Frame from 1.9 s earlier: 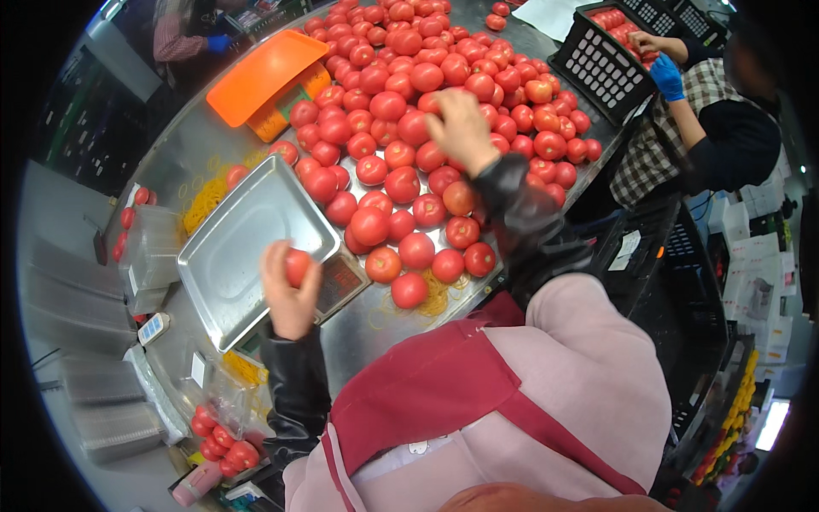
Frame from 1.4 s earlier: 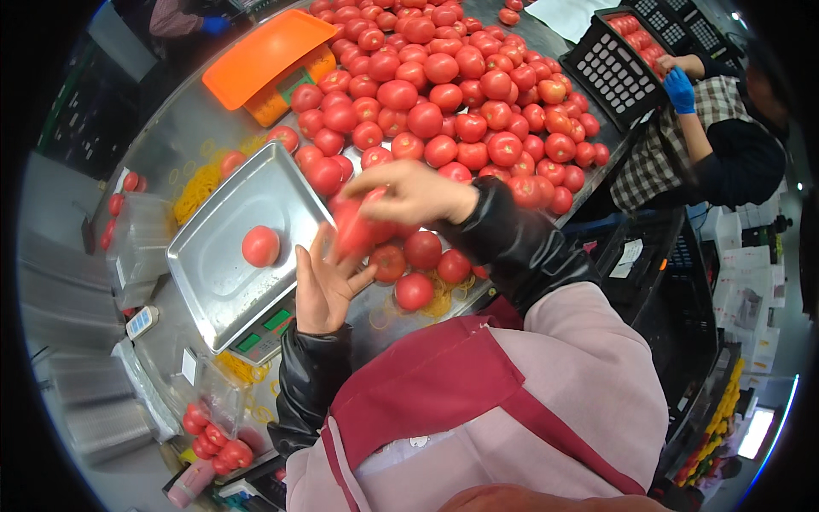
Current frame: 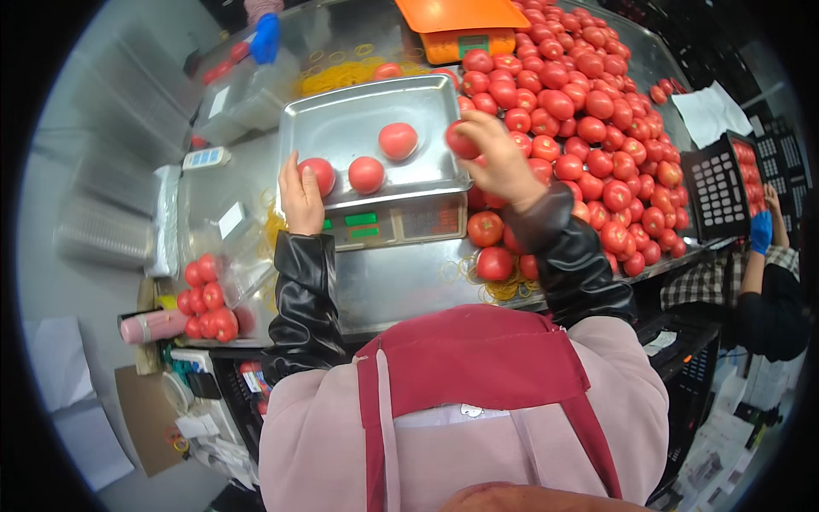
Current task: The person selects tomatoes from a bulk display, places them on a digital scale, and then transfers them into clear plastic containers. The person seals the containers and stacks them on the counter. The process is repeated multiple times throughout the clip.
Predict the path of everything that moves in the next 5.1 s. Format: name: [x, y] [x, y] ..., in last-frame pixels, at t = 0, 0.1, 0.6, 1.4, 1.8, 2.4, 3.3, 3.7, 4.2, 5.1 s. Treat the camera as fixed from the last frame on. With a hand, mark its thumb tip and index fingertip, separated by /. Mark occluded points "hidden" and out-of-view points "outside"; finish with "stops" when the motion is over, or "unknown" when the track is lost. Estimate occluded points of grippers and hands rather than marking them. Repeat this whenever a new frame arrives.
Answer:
red tomato: [315, 177] [312, 177] [312, 177] [312, 177] [312, 177] [312, 177] [305, 166] [301, 224] [393, 271] [383, 273]
red tomato: [465, 140] [435, 149] [439, 149] [439, 149] [439, 149] [439, 149] [445, 136] [487, 196] [418, 276] [418, 276]
clear plastic clamshell container with label: [242, 243] [242, 243] [247, 247] [247, 246] [245, 254] [249, 248] [407, 276] stops
left hand: [301, 175]/[290, 160] [274, 206]/[253, 190] [260, 294]/[258, 286] [256, 293]/[249, 293] [261, 294]/[257, 285] [239, 277]/[229, 273] [315, 175]/[298, 142] [277, 216]/[296, 191] [407, 291]/[422, 262] [406, 279]/[414, 252]
right hand: [474, 155]/[474, 124] [440, 168]/[435, 138] [523, 187]/[519, 178] [518, 197]/[519, 188] [507, 193]/[508, 186] [505, 191]/[504, 185] [419, 146]/[440, 118] [489, 190]/[477, 179] [413, 214]/[415, 191] [355, 190]/[352, 165]

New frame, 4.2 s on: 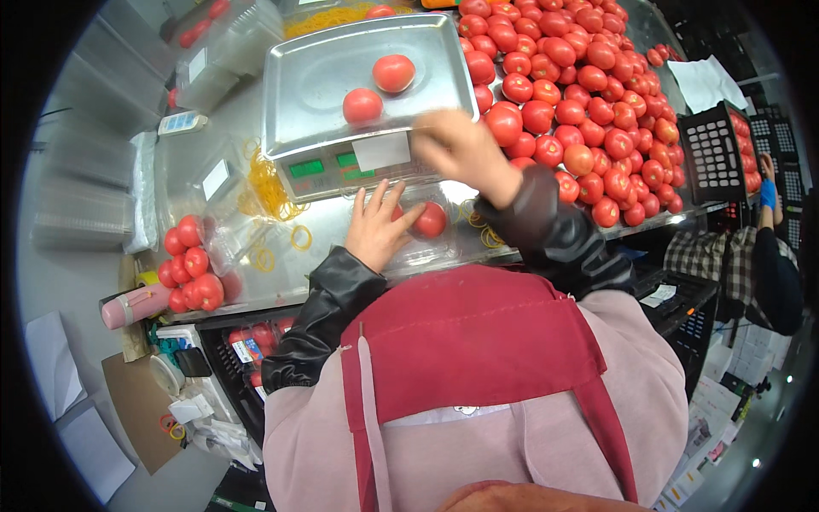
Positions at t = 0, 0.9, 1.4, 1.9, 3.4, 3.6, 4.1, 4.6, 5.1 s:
red tomato: [362, 106] [356, 109] [383, 248] [390, 254] hidden hidden hidden hidden hidden
clear plastic clamshell container with label: [407, 223] [407, 223] [407, 223] [404, 232] [446, 263] [417, 267] [686, 294] [664, 345] hidden
yellow rubber band: hidden hidden hidden hidden hidden [406, 249] [676, 292] hidden hidden
left hand: [405, 237]/[421, 205] [403, 225]/[412, 195] [378, 200]/[381, 178] [340, 217]/[355, 203] [403, 222]/[440, 219] [377, 240]/[418, 227] [518, 260]/[532, 180] [475, 234]/[482, 220] [450, 234]/[454, 216]
right hand: [416, 149]/[419, 125] [352, 124]/[349, 98] [379, 259]/[367, 232] [470, 220]/[460, 217] [444, 91]/[404, 102] [491, 338]/[422, 288] [672, 350]/[676, 296] [674, 350]/[668, 343] [542, 134]/[562, 106]

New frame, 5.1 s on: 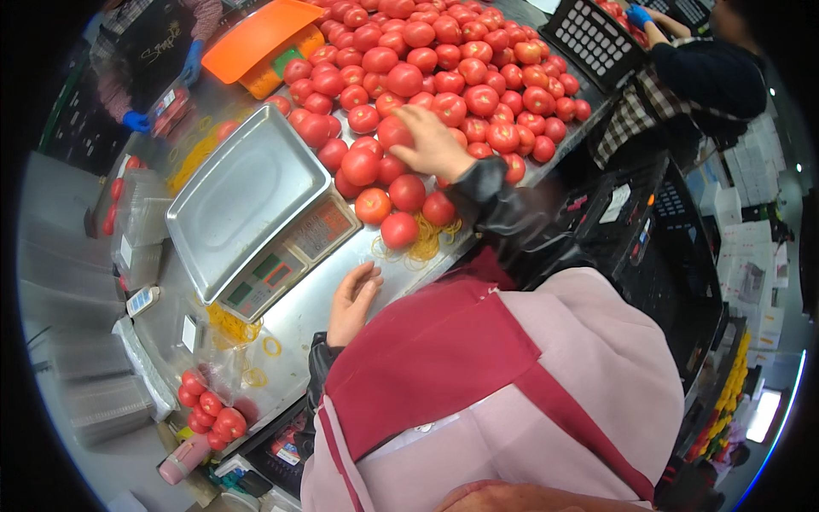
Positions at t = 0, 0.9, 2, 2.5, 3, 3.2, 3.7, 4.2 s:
large red tomato: [395, 133] [248, 212] [255, 214] stops
orange-red tomato: [454, 138] [454, 138] [228, 250] [234, 245] stops
red tomato: hidden hidden [397, 134] [353, 180] [222, 261] [224, 252] stops
red tomato: hidden hidden hidden hidden [368, 138] [317, 147] [308, 161] [308, 161]
left hand: [371, 283]/[370, 265] [270, 217]/[247, 197] [243, 249]/[223, 236] [308, 251]/[271, 227] [213, 257]/[197, 255] [217, 251]/[200, 248] [262, 381]/[252, 377] [251, 373]/[249, 377]
right hand: [396, 149]/[397, 112] [434, 115]/[436, 101] [392, 130]/[389, 114] [341, 187]/[340, 175] [358, 152]/[351, 131] [310, 167]/[288, 140] [388, 169]/[381, 155] [389, 169]/[385, 158]

